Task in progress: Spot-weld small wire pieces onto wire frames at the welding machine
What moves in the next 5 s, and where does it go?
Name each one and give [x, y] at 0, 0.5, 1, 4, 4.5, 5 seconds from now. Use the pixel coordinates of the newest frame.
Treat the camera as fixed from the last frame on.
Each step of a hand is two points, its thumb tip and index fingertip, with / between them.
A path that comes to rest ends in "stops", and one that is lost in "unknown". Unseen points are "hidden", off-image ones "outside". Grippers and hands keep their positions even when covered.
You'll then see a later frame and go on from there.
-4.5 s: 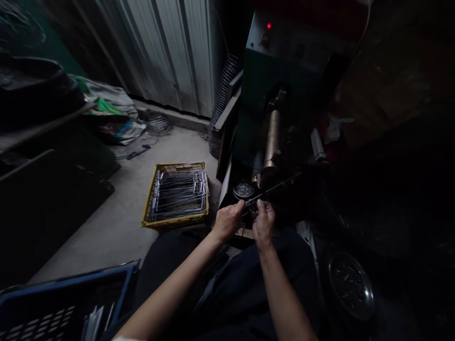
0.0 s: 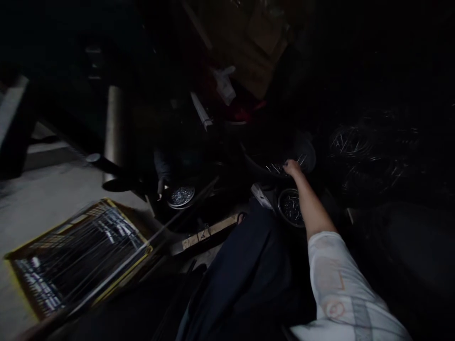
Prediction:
rectangular wire frame: hidden hidden [196, 280] [199, 269] [198, 268] [172, 298]
small U-shaped wire piece: hidden hidden [259, 185] [183, 203] [183, 203] [160, 221]
right hand: [286, 168]/[286, 165] [288, 163]/[287, 163] [261, 172]/[267, 174] [181, 187]/[192, 188] [179, 187]/[191, 188] [165, 195]/[177, 199]

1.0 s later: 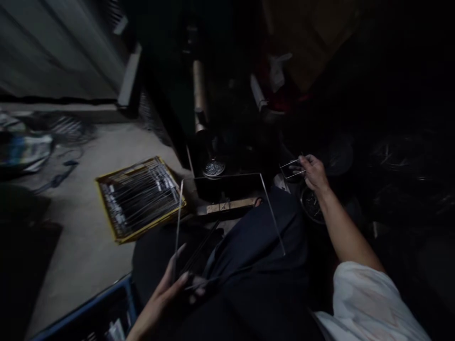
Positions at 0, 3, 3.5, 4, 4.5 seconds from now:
rectangular wire frame: [226, 230] [233, 220] [232, 219] [211, 233] [207, 232]
small U-shaped wire piece: [292, 170] [226, 168] [226, 168] [209, 177] [206, 177]
left hand: [186, 274]/[182, 249] [205, 270]/[203, 242] [208, 271]/[203, 244] [189, 295]/[185, 265] [183, 295]/[182, 263]
right hand: [298, 158]/[301, 162] [229, 155]/[234, 159] [227, 154]/[234, 158] [218, 157]/[224, 164] [214, 155]/[220, 159]

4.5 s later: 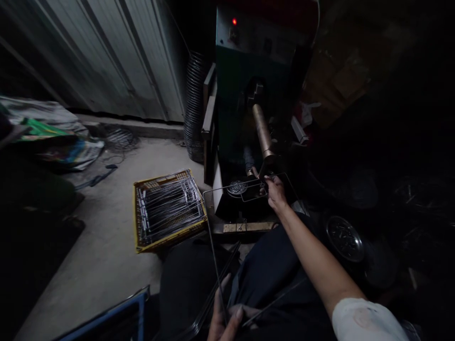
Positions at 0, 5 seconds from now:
right hand: [264, 174]/[266, 178] [333, 239]/[338, 239]

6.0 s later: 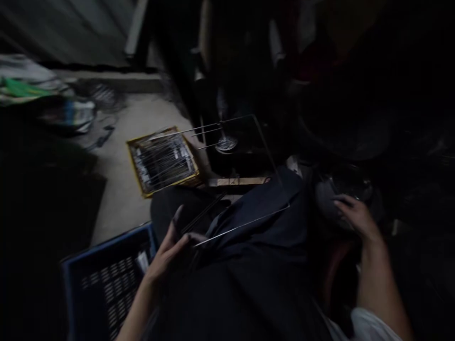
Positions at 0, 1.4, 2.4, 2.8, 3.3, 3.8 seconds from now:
rectangular wire frame: hidden [221, 176] [222, 166] [221, 162] [219, 157] [204, 98]
small U-shaped wire piece: hidden [213, 130] [211, 120] [209, 115] [208, 112] [185, 52]
straight wire rod: hidden [225, 175] [224, 168] [223, 163] [223, 160] [206, 100]
right hand: [333, 201]/[330, 198] [240, 221]/[224, 186] [240, 211]/[222, 179] [239, 206]/[222, 173] [235, 200]/[220, 167] [231, 134]/[229, 116]

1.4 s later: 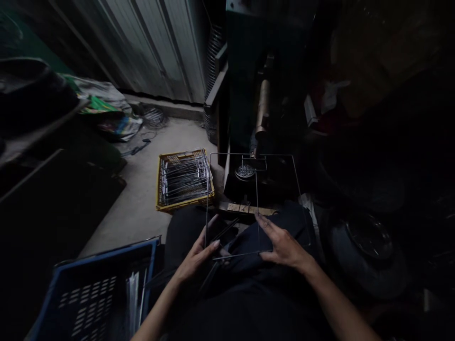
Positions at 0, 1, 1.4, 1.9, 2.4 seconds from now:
rectangular wire frame: [254, 204] [256, 195] [256, 191] [256, 187] [251, 138]
small U-shaped wire piece: [255, 164] [255, 156] [254, 152] [255, 150] [248, 109]
straight wire rod: [257, 204] [257, 197] [257, 193] [258, 190] [252, 140]
left hand: [220, 241]/[214, 218] [219, 229]/[212, 210] [220, 223]/[215, 205] [221, 216]/[217, 199] [223, 159]/[220, 146]
right hand: [264, 253]/[257, 214] [265, 242]/[256, 207] [265, 236]/[257, 202] [263, 230]/[257, 196] [265, 168]/[266, 154]

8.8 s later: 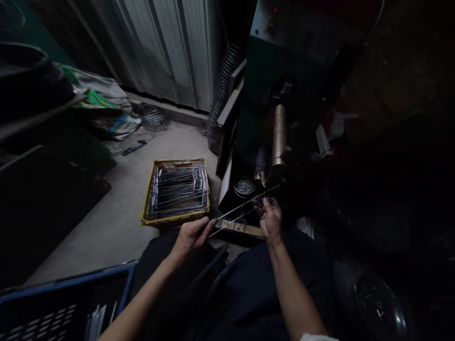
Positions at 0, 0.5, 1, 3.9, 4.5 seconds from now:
left hand: [213, 223]/[206, 236] [212, 222]/[205, 235] [213, 218]/[206, 230] [194, 244]/[186, 220] [210, 225]/[206, 221]

